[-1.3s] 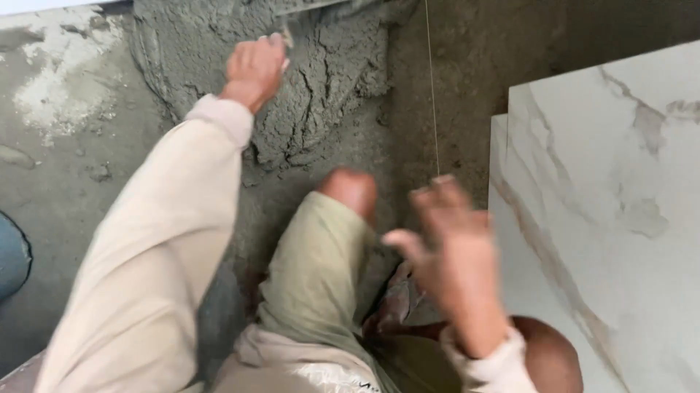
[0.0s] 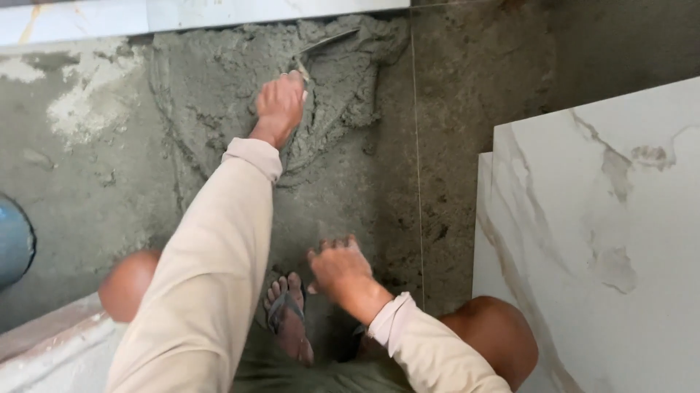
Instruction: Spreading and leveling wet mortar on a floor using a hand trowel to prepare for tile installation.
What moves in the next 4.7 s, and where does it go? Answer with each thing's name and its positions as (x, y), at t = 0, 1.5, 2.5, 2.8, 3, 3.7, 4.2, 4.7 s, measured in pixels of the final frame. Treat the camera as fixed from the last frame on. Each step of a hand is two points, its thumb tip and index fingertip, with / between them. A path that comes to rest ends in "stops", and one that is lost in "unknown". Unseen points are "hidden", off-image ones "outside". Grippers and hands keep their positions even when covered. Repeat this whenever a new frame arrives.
pointed steel hand trowel: (310, 53) (334, 125) (285, 174) (318, 172) (328, 171) (225, 138) (334, 160) (325, 184)
left hand: (297, 92)/(292, 90) (353, 168)/(339, 160) (338, 203)/(309, 195) (366, 197)/(337, 189) (373, 198)/(346, 188) (255, 176)/(245, 171) (359, 212)/(341, 193) (344, 224)/(333, 218)
right hand: (311, 290)/(314, 252) (464, 164)/(467, 145) (448, 163)/(460, 144) (447, 150)/(451, 131) (465, 144)/(465, 123) (456, 137)/(468, 120) (471, 145)/(485, 130) (457, 159)/(476, 138)

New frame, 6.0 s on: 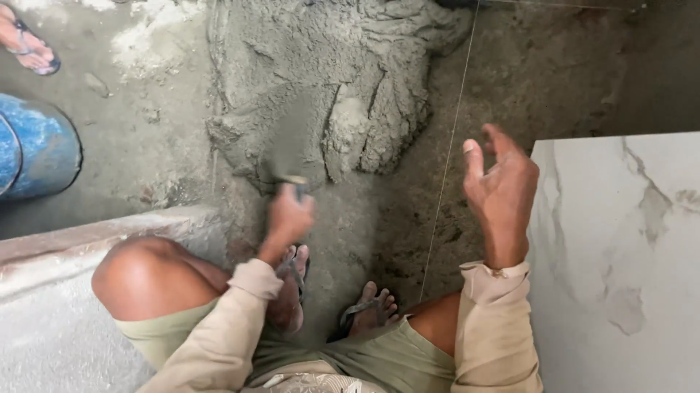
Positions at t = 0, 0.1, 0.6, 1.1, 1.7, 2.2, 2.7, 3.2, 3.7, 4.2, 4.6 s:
pointed steel hand trowel: (291, 158) (225, 152) (309, 209) (303, 149) (296, 118) (340, 145) (376, 85) (369, 89) (352, 88) (368, 115) (402, 83)
left hand: (305, 194)/(295, 189) (261, 180)/(252, 177) (321, 247)/(309, 239) (329, 191)/(316, 180) (332, 160)/(325, 158) (351, 188)/(338, 193) (345, 100)/(335, 104) (366, 107)/(365, 131) (360, 106)/(365, 119) (372, 133)/(379, 153) (405, 94)/(398, 128)
right hand: (468, 147)/(484, 128) (478, 146)/(496, 127) (489, 136)/(502, 113) (515, 147)/(532, 127) (539, 144)/(564, 119) (554, 157)/(579, 130) (558, 188)/(588, 165) (572, 186)/(601, 166) (579, 188)/(608, 165) (552, 159)/(581, 135) (520, 132)/(547, 108)

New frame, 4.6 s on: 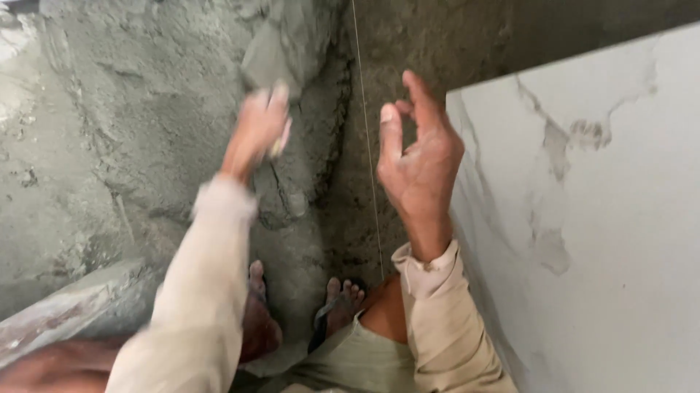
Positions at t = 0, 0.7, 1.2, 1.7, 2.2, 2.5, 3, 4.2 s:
pointed steel hand trowel: (271, 74) (271, 58) (281, 180) (259, 167) (268, 18) (268, 57) (281, 40) (228, 48)
left hand: (281, 85)/(285, 125) (286, 85)/(296, 97) (298, 232)/(286, 231) (275, 207)/(265, 205) (235, 53)/(220, 51) (249, 95)/(233, 99) (248, 71)/(267, 54) (229, 85)/(228, 94)
right hand: (394, 108)/(413, 74) (437, 99)/(467, 67) (460, 93)/(491, 65) (495, 112)/(529, 85) (527, 156)/(571, 128) (509, 157)/(550, 130) (491, 140)/(528, 114) (500, 166)/(542, 143)

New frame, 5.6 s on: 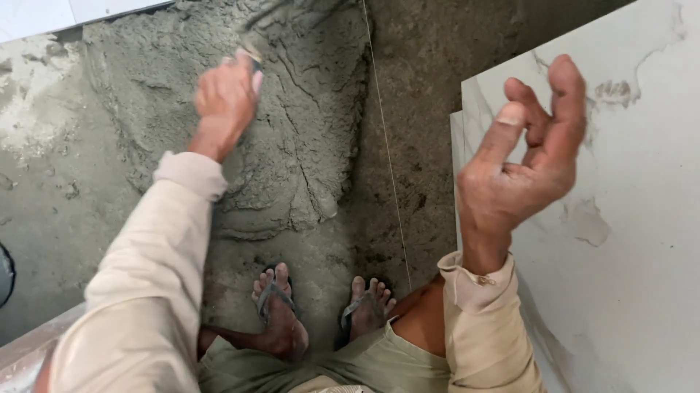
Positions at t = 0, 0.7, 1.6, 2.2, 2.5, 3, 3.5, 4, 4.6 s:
pointed steel hand trowel: (260, 28) (287, 13) (294, 34) (206, 74) (135, 91) (166, 73) (79, 92) (45, 113) (104, 108)
left hand: (258, 69)/(251, 67) (283, 49)/(271, 54) (291, 75)/(282, 79) (213, 96)/(219, 109) (155, 110)/(161, 123) (172, 82)/(182, 110) (95, 108)/(101, 116) (80, 141)/(72, 142) (125, 144)/(119, 152)
right hand: (520, 109)/(565, 72) (532, 116)/(577, 80) (500, 87)/(537, 49) (494, 91)/(517, 57) (511, 102)/(539, 66) (465, 92)/(478, 53) (451, 92)/(467, 56) (417, 86)/(428, 56) (368, 71)/(370, 31)

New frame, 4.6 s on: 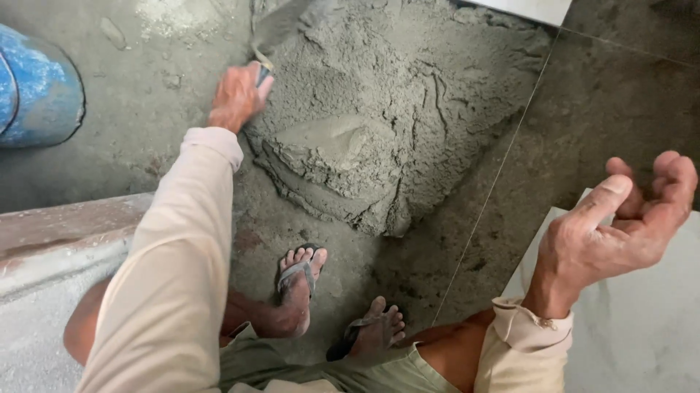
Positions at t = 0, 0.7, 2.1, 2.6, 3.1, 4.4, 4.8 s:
pointed steel hand trowel: (270, 39) (356, 95) (299, 165) (355, 206) (399, 198) (449, 172) (437, 239)
left hand: (267, 79)/(256, 82) (337, 125)/(324, 125) (309, 194)/(300, 211) (374, 241)/(366, 248) (417, 229)/(405, 238) (399, 181)/(408, 176) (386, 226)/(416, 223)
right hand: (628, 186)/(670, 162) (622, 171)/(670, 150) outside outside outside outside outside

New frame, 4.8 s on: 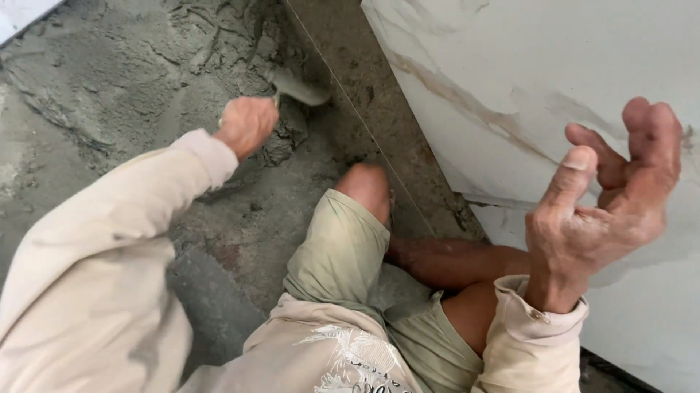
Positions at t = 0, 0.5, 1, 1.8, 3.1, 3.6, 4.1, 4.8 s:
pointed steel hand trowel: (287, 87) (198, 24) (217, 55) (220, 99) (276, 118) (260, 97) (272, 124) (199, 146)
left hand: (246, 116)/(266, 95) (215, 61)/(201, 72) (228, 88)/(222, 104) (215, 127)/(216, 111) (271, 148)/(256, 151) (258, 129)/(248, 143) (269, 150)/(253, 155) (208, 179)/(194, 193)
right hand: (590, 147)/(663, 112) (431, 192)/(443, 161) (441, 172)/(456, 143) (458, 168)/(480, 139) (331, 254)/(324, 238) (339, 258)/(326, 239) (331, 263)/(315, 244) (308, 267)/(300, 240)

